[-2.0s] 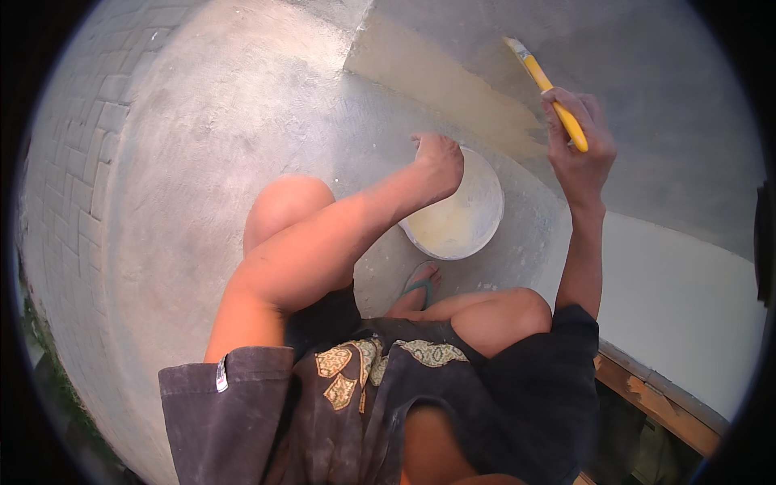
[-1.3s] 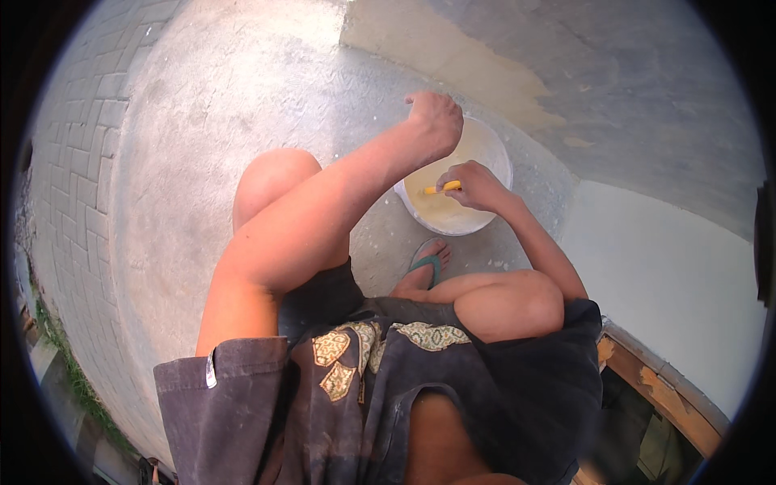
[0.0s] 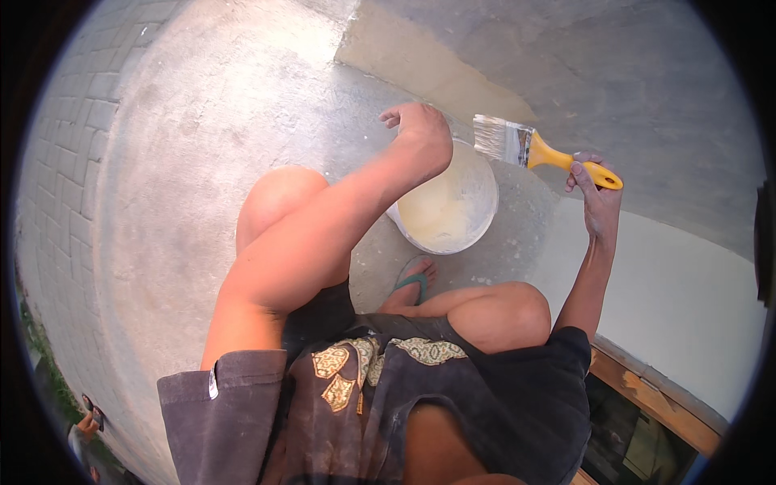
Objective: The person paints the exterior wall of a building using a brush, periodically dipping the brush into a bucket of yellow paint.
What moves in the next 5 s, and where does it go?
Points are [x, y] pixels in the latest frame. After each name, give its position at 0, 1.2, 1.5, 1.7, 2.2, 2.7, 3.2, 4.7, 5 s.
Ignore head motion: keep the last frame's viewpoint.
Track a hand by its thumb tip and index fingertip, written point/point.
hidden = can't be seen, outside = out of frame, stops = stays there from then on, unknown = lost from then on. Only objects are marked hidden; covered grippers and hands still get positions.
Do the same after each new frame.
yellow-handled paintbrush: [546, 154] [507, 18] [431, 70] [478, 31] [487, 36] [416, 48] [423, 3] outside outside
left hand: [414, 150]/[411, 139] [427, 159]/[427, 148] [431, 161]/[430, 150] [425, 162]/[426, 151] [436, 160]/[432, 152] [438, 167]/[436, 150] [436, 163]/[436, 149] [444, 165]/[443, 153] [442, 166]/[443, 153]
right hand: [575, 163]/[574, 161] [519, 32]/[518, 22] [435, 78]/[435, 70] [489, 38]/[490, 30] [499, 47]/[499, 38] [424, 58]/[423, 49] [437, 18]/[436, 7] outside [394, 2]/outside

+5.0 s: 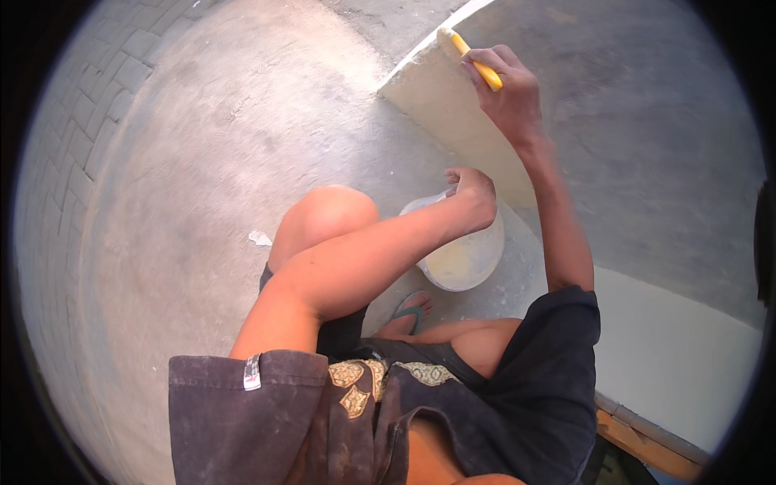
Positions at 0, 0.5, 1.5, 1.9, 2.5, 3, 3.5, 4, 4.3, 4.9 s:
yellow-handled paintbrush: [467, 53] [498, 49] [633, 23] [697, 46] hidden [537, 152] hidden [595, 145] [735, 175] hidden
left hand: [461, 212]/[463, 201] [461, 206]/[459, 197] [458, 206]/[455, 200] [457, 205]/[454, 202] [454, 202]/[450, 200] [456, 204]/[450, 204] [451, 205]/[445, 201] stops
right hand: [469, 66]/[471, 59] [504, 59]/[505, 51] [651, 29]/[645, 21] [668, 67]/[680, 48] unknown

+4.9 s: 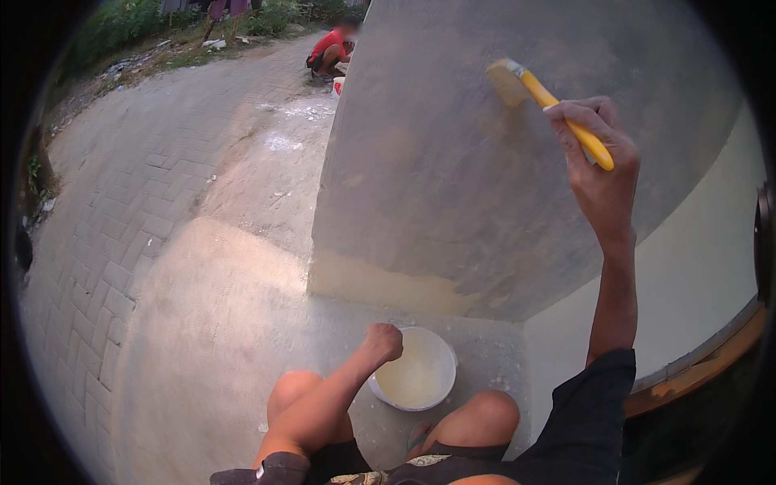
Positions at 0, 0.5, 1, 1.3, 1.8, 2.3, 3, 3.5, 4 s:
yellow-handled paintbrush: [546, 101] [463, 233] [524, 47] [428, 222] outside [526, 60] [570, 123] [592, 89] hidden
left hand: [394, 346]/[388, 346] [394, 352]/[383, 348] [393, 350]/[376, 346] [387, 351]/[371, 348] [387, 344]/[371, 342] [384, 342]/[368, 340] stops
right hand: [557, 126]/[553, 114] [473, 229]/[465, 223] [517, 73]/[525, 78] [432, 223]/[433, 222] outside [524, 51]/[528, 55] [566, 127]/[568, 124] [576, 122]/[581, 112] [672, 23]/[670, 17]

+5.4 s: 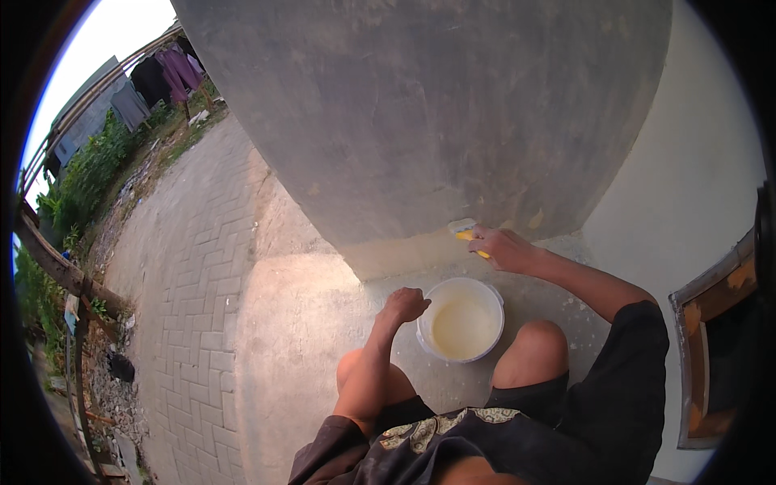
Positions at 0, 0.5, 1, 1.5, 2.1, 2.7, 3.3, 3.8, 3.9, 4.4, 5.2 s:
yellow-handled paintbrush: [470, 239] [539, 36] [487, 267] [523, 201] [551, 166] [572, 162] [527, 177] [499, 208] [504, 182] [525, 158] outside
right hand: [482, 247]/[475, 244] [523, 29]/[512, 20] [497, 279]/[492, 277] [541, 219]/[535, 218] [571, 187]/[565, 183] [579, 187]/[575, 183] [544, 196]/[535, 195] [512, 212]/[507, 212] [524, 188]/[518, 187] [533, 200]/[530, 197] [613, 17]/[602, 13]

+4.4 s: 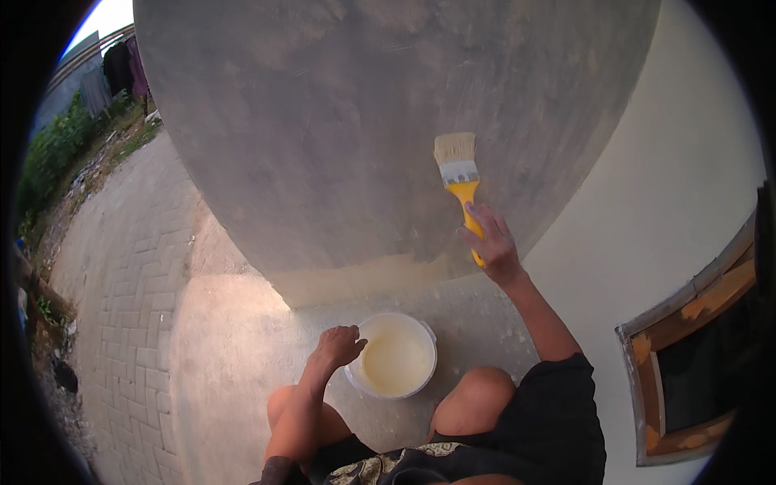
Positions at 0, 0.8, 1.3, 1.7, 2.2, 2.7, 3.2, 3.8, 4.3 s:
yellow-handled paintbrush: [464, 194] [566, 23] [462, 268] [494, 121] [514, 22] [494, 189] outside [508, 173] hidden
right hand: [469, 239]/[466, 235] [585, 53]/[575, 48] [475, 294]/[469, 290] [520, 119]/[510, 119] [527, 83]/[519, 70] [516, 198]/[508, 198] outside [531, 173]/[523, 173] unknown

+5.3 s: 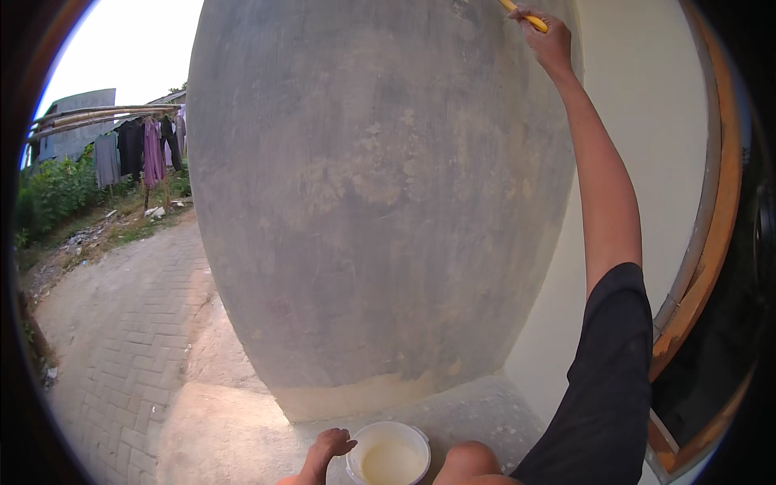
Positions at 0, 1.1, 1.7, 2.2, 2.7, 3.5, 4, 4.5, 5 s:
yellow-handled paintbrush: [513, 8] [478, 122] [522, 18] [516, 158] [555, 44] [555, 135] [503, 323] [519, 290] [558, 235]
right hand: [518, 27]/[512, 24] [501, 146]/[493, 148] [530, 24]/[529, 27] [541, 158]/[538, 163] [553, 64]/[548, 63] [563, 163]/[560, 164] [520, 329]/[517, 330] [542, 299]/[539, 300] [554, 264]/[550, 265]

